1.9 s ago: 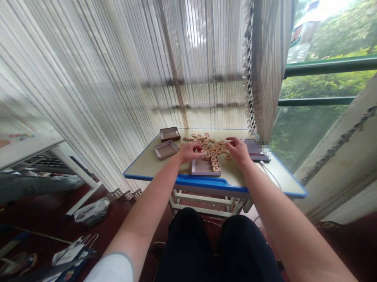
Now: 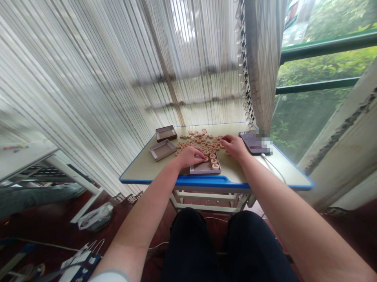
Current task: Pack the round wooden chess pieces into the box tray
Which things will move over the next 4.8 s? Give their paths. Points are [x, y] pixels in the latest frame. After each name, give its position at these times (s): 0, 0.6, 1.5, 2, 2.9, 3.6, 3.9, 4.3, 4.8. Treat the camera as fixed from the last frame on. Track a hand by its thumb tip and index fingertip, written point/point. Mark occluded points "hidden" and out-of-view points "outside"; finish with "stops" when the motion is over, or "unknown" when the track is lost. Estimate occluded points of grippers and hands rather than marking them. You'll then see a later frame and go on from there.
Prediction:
round wooden chess piece: hidden hidden hidden hidden hidden [223, 147] [222, 146] [220, 148] [204, 158]
left hand: [206, 161]/[207, 160] [208, 161]/[208, 160] [197, 142]/[204, 141] unknown
right hand: [222, 141]/[220, 141] [222, 141]/[220, 141] [215, 144]/[211, 142] [212, 143]/[209, 142] [224, 140]/[221, 138] [227, 150]/[223, 149] [222, 147]/[221, 146] [219, 150]/[217, 148] [206, 155]/[204, 153]

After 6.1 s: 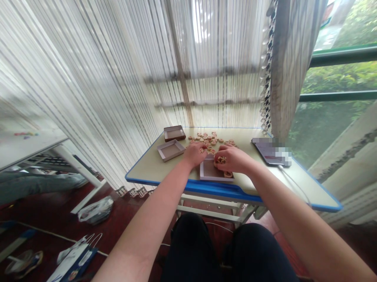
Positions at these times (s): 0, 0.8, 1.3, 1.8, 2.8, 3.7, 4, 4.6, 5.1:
round wooden chess piece: [203, 150] [202, 151] [203, 149] [200, 149] [212, 167] [210, 167] [214, 169] [218, 168] [219, 169]
left hand: [206, 151]/[208, 150] [204, 149]/[208, 152] [202, 150]/[207, 149] [203, 150]/[204, 145] [216, 172]/[217, 166] [215, 172]/[212, 169] [217, 171]/[214, 170] [220, 172]/[220, 171] [207, 156]/[208, 156]
right hand: [217, 164]/[216, 162] [219, 160]/[217, 155] [228, 146]/[226, 142] [228, 142]/[229, 136] [240, 151]/[238, 152] [238, 151]/[236, 154] [237, 151]/[236, 155] [236, 150]/[234, 154] [235, 151]/[233, 154]

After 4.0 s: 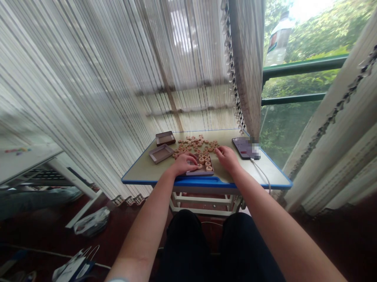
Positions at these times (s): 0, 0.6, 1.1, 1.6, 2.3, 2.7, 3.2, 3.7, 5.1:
round wooden chess piece: hidden hidden hidden hidden [176, 156] [191, 163] [200, 167] [199, 167] [204, 170]
left hand: [199, 167]/[197, 166] [201, 167]/[202, 167] [191, 155]/[192, 155] [177, 157]/[181, 153] [179, 158]/[177, 156] [193, 164]/[190, 158] [203, 168]/[193, 168] [201, 169]/[199, 169] [193, 156]/[194, 156]
right hand: [215, 149]/[215, 153] [214, 148]/[214, 152] [213, 149]/[213, 152] [213, 149]/[212, 152] [216, 149]/[215, 150] [223, 154]/[222, 151] [220, 155]/[217, 155] stops

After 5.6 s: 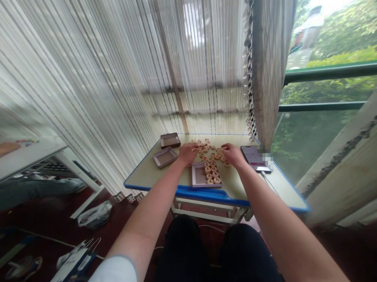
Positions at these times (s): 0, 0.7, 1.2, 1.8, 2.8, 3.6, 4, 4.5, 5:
round wooden chess piece: hidden hidden [220, 149] [217, 153] [208, 173] [207, 174] stops
round wooden chess piece: hidden hidden hidden hidden hidden hidden [231, 163] [232, 165] [213, 182]
left hand: [198, 150]/[198, 149] [202, 154]/[202, 153] [199, 154]/[199, 153] [196, 154]/[197, 153] [194, 161]/[194, 160] stops
right hand: [225, 151]/[222, 147] [220, 156]/[222, 155] [220, 150]/[218, 146] [215, 155]/[215, 149] [209, 179]/[208, 173] [209, 177]/[208, 173] [232, 161]/[229, 159] [232, 164]/[235, 164] [213, 186]/[210, 179]

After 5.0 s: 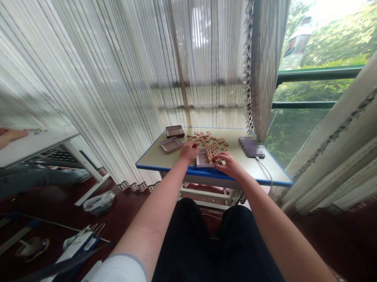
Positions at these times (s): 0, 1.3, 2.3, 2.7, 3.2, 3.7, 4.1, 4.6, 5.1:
left hand: [198, 147]/[198, 147] [199, 147]/[198, 147] [200, 136]/[201, 133] [205, 137]/[206, 139] [203, 135]/[206, 133] [206, 136]/[208, 135] [201, 136]/[202, 137] [200, 138]/[202, 139] [197, 137]/[201, 137]
right hand: [215, 163]/[212, 159] [215, 160]/[213, 157] [219, 139]/[216, 138] [217, 139]/[215, 138] [217, 139]/[215, 138] [215, 139]/[212, 137] [216, 138]/[213, 138] [216, 137]/[214, 137] [211, 141]/[213, 143]

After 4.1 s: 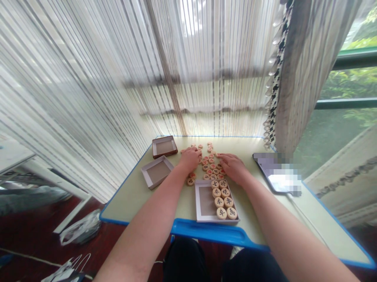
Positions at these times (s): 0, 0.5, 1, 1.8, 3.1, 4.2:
round wooden chess piece with red character: hidden hidden [217, 166] [220, 160] [199, 182] [200, 185]
left hand: [201, 156]/[201, 156] [198, 159]/[202, 160] [195, 157]/[199, 156] [194, 163]/[197, 163] [195, 161]/[197, 161] [191, 158]/[192, 158]
right hand: [221, 160]/[217, 156] [221, 158]/[218, 156] [216, 166]/[217, 166] [217, 165]/[219, 162] [198, 191]/[200, 186] [205, 148]/[202, 146]

